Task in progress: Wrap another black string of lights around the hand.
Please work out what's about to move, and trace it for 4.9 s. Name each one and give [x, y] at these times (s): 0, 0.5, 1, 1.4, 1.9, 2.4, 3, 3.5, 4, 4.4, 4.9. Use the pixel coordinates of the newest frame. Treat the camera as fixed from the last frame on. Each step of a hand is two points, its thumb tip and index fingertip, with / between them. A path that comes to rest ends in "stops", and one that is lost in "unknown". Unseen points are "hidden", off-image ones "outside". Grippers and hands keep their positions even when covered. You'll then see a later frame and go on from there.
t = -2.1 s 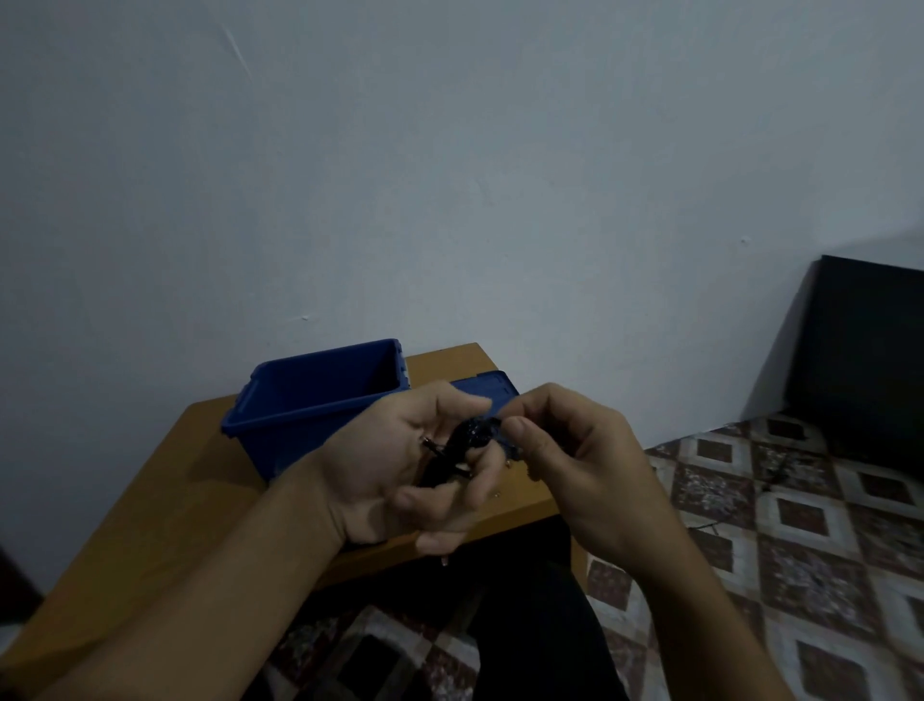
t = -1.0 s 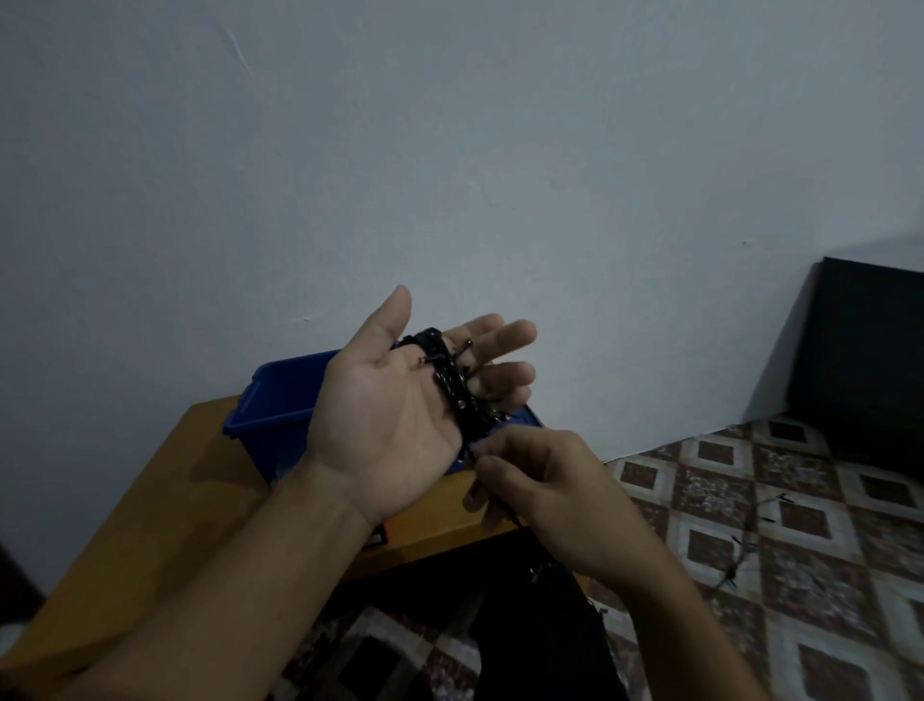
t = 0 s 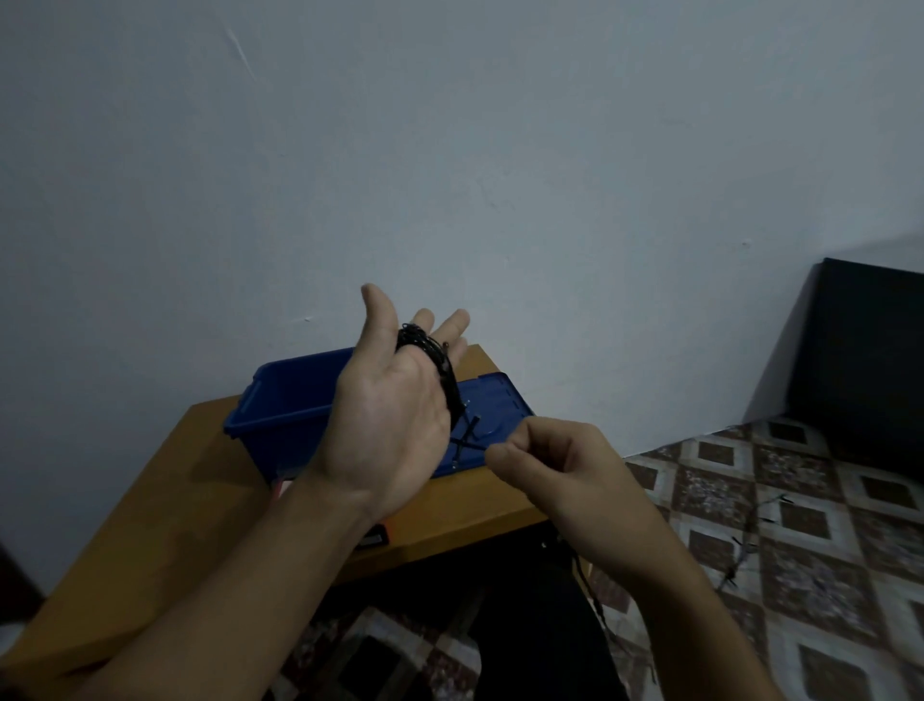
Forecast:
black string of lights: [442, 370] [468, 412] [473, 460] [458, 460] [450, 431] [430, 391] [447, 382] [435, 378] [442, 399] [458, 437] [463, 464]
left hand: [373, 286]/[431, 305] [449, 322]/[511, 358] [491, 353]/[531, 513] [493, 359]/[504, 532] [464, 341]/[518, 471] [404, 311]/[514, 369] [400, 288]/[499, 317] [397, 287]/[429, 304] [425, 322]/[453, 340] [454, 356]/[490, 409] [491, 358]/[509, 530]
right hand: [487, 447]/[518, 482] [508, 430]/[549, 476] [518, 429]/[515, 446] [518, 418]/[502, 417] [502, 431]/[470, 439] [478, 447]/[475, 469] [479, 463]/[465, 457] [491, 435]/[526, 483] [496, 448]/[527, 473] [494, 441]/[545, 483] [521, 417]/[507, 443]

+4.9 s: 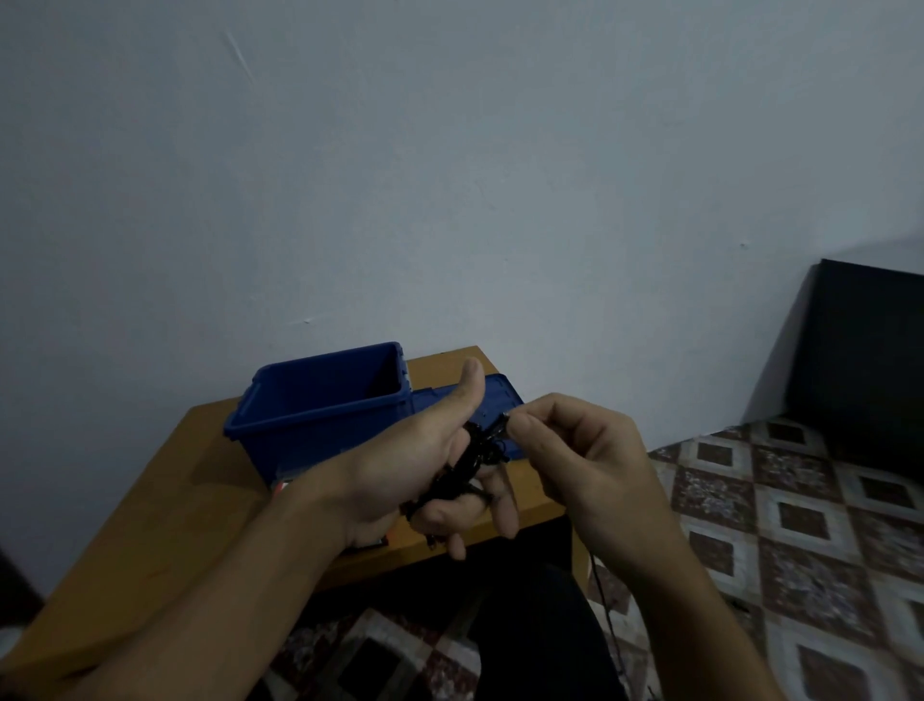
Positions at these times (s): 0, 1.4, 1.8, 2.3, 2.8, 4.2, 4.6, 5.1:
black string of lights: [462, 465] [416, 378] [410, 359] [446, 374] [425, 385] [455, 459] [445, 460] [434, 440]
left hand: [490, 360]/[509, 531] [403, 302]/[472, 381] [372, 287]/[463, 339] [408, 297]/[495, 318] [468, 346]/[520, 381] [486, 362]/[482, 546] [488, 374]/[485, 536] [479, 386]/[488, 512]
right hand: [520, 419]/[506, 445] [485, 445]/[466, 452] [486, 446]/[468, 473] [469, 455]/[464, 497] [487, 439]/[505, 487] [514, 421]/[490, 416] [505, 422]/[490, 435] [495, 432]/[469, 438]

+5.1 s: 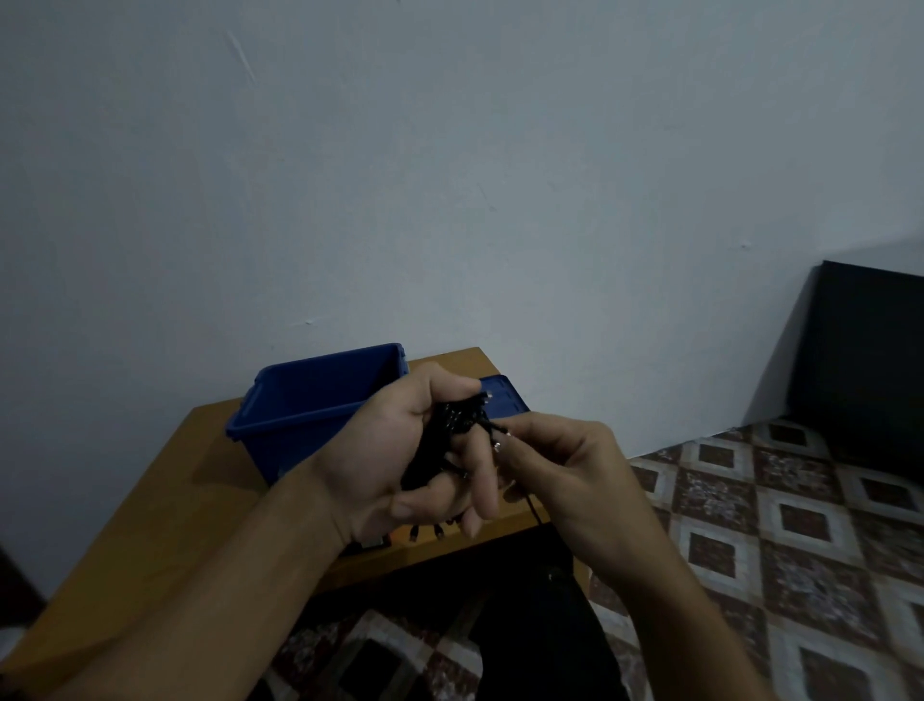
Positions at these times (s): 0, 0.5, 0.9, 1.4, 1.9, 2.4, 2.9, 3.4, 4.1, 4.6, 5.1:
black string of lights: [437, 441] [441, 416] [450, 402] [439, 387] [450, 386] [459, 406] [467, 462] [456, 478] [441, 458] [442, 440] [453, 387]
left hand: [482, 387]/[491, 512] [446, 329]/[527, 428] [407, 303]/[528, 349] [381, 302]/[481, 332] [390, 293]/[433, 324] [418, 308]/[460, 349] [483, 352]/[537, 477] [502, 365]/[468, 523] [489, 397]/[466, 494] [482, 365]/[526, 470] [402, 293]/[511, 328]
right hand: [498, 433]/[471, 439] [498, 427]/[492, 427] [490, 450]/[476, 438] [480, 459]/[488, 501] [491, 432]/[547, 493] [514, 417]/[566, 474] [544, 452]/[537, 460] [518, 412]/[513, 440] [499, 434]/[496, 462] [495, 441]/[484, 458] [492, 450]/[483, 426]

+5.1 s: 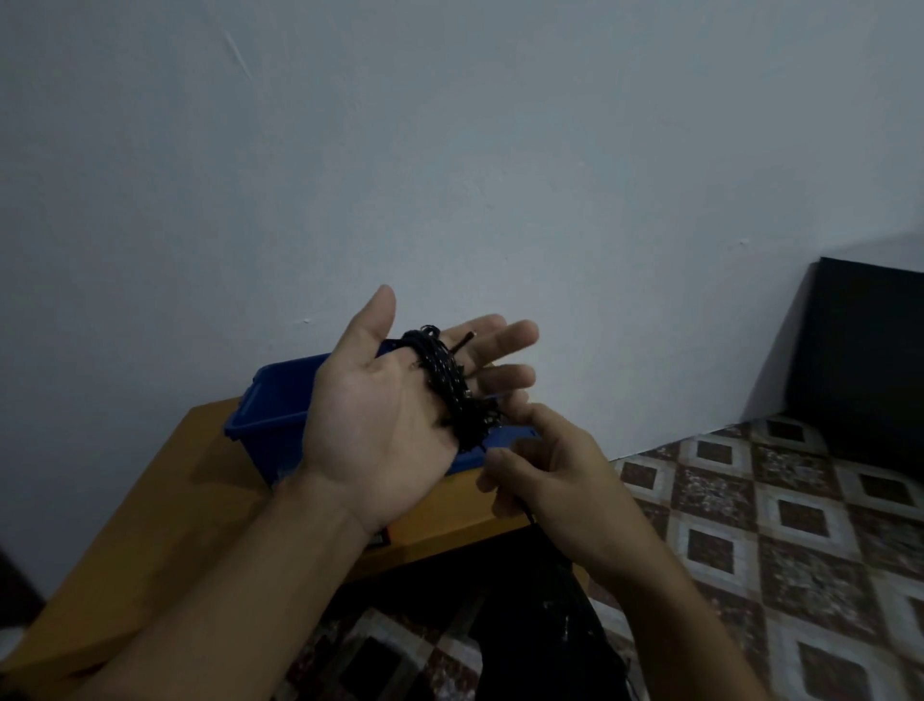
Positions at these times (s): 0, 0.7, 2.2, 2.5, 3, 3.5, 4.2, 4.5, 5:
black string of lights: [450, 384] [450, 380] [455, 472] [452, 462] [431, 412] [400, 373] [425, 371] [437, 379] [412, 382]
left hand: [398, 290]/[508, 324] [380, 287]/[439, 316] [490, 358]/[482, 508] [495, 374]/[454, 519] [434, 329]/[460, 445] [377, 302]/[429, 386] [374, 288]/[467, 307] [418, 300]/[474, 320] [460, 332]/[484, 327]
right hand: [490, 446]/[481, 422] [489, 438]/[517, 487] [510, 426]/[510, 438] [510, 423]/[499, 436] [505, 422]/[505, 400] [507, 430]/[488, 449] [486, 460]/[474, 491] [483, 464]/[480, 492] [497, 437]/[478, 434]

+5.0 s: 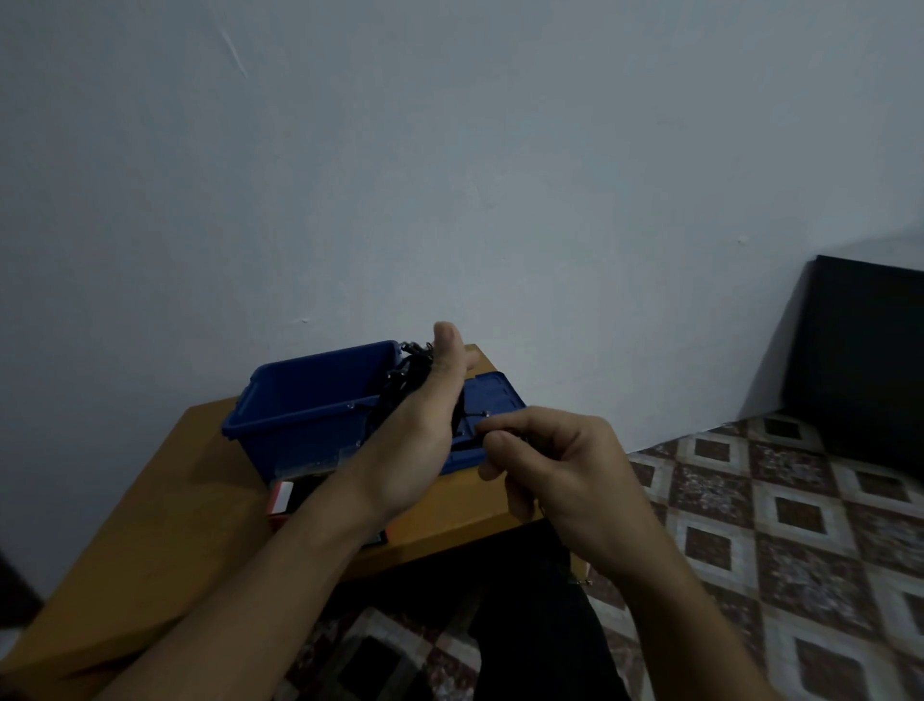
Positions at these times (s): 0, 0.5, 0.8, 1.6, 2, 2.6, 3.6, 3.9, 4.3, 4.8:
black string of lights: [410, 382] [447, 397] [469, 423] [425, 468] [433, 426] [421, 408] [443, 394] [418, 362] [411, 359] [446, 408]
left hand: [457, 331]/[482, 326] [503, 507]/[496, 485] [507, 478]/[515, 475] [495, 451]/[438, 483] [475, 382]/[416, 451] [425, 327]/[430, 414] [448, 361]/[477, 333] [460, 380]/[472, 336] [478, 383]/[485, 328] [456, 482]/[435, 447]
right hand: [495, 436]/[476, 433] [496, 433]/[499, 450] [501, 439]/[503, 455] [520, 424]/[502, 416] [512, 435]/[500, 445] [500, 443]/[499, 473] [495, 462]/[479, 476] [499, 442]/[496, 448] [498, 467]/[481, 463] [499, 441]/[500, 469]

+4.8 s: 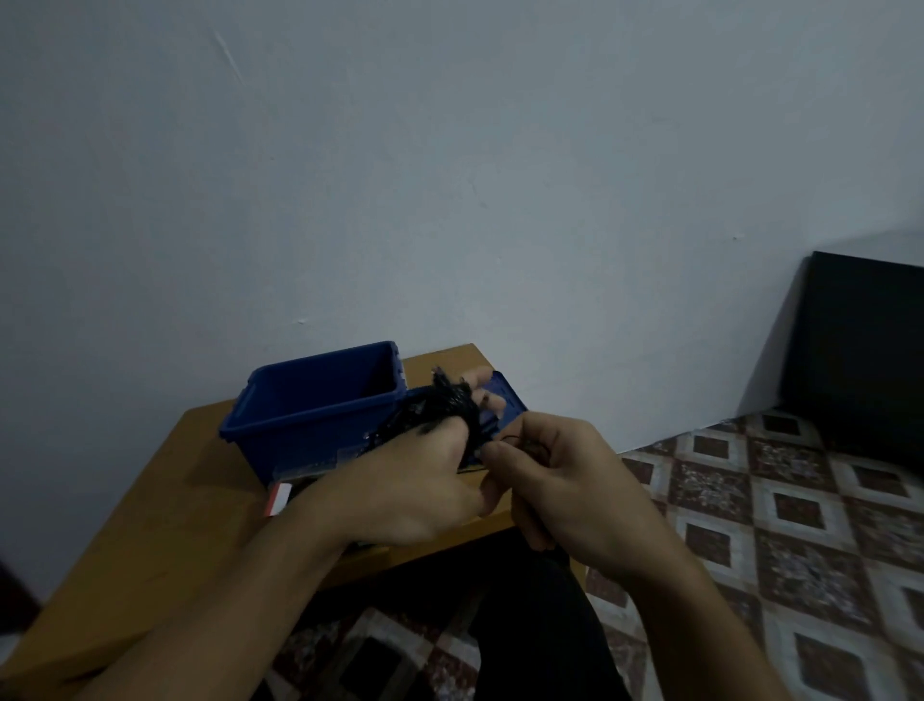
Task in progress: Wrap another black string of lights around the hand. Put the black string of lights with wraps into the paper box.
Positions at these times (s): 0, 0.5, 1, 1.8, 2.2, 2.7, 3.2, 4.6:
black string of lights: [442, 408] [463, 438] [428, 469] [379, 432] [321, 432] [287, 430] [274, 450] [287, 430]
left hand: [453, 482]/[432, 447] [497, 485]/[488, 511] [493, 440]/[438, 490] [403, 398]/[357, 454] [350, 397]/[306, 452] [302, 403]/[254, 456] [308, 423]/[271, 483] [308, 388]/[273, 438]
right hand: [494, 440]/[496, 468] [498, 428]/[493, 453] [517, 419]/[503, 429] [427, 419]/[416, 370] [364, 442]/[322, 414] [310, 437]/[291, 399] [309, 457]/[292, 429] [287, 460]/[287, 441]

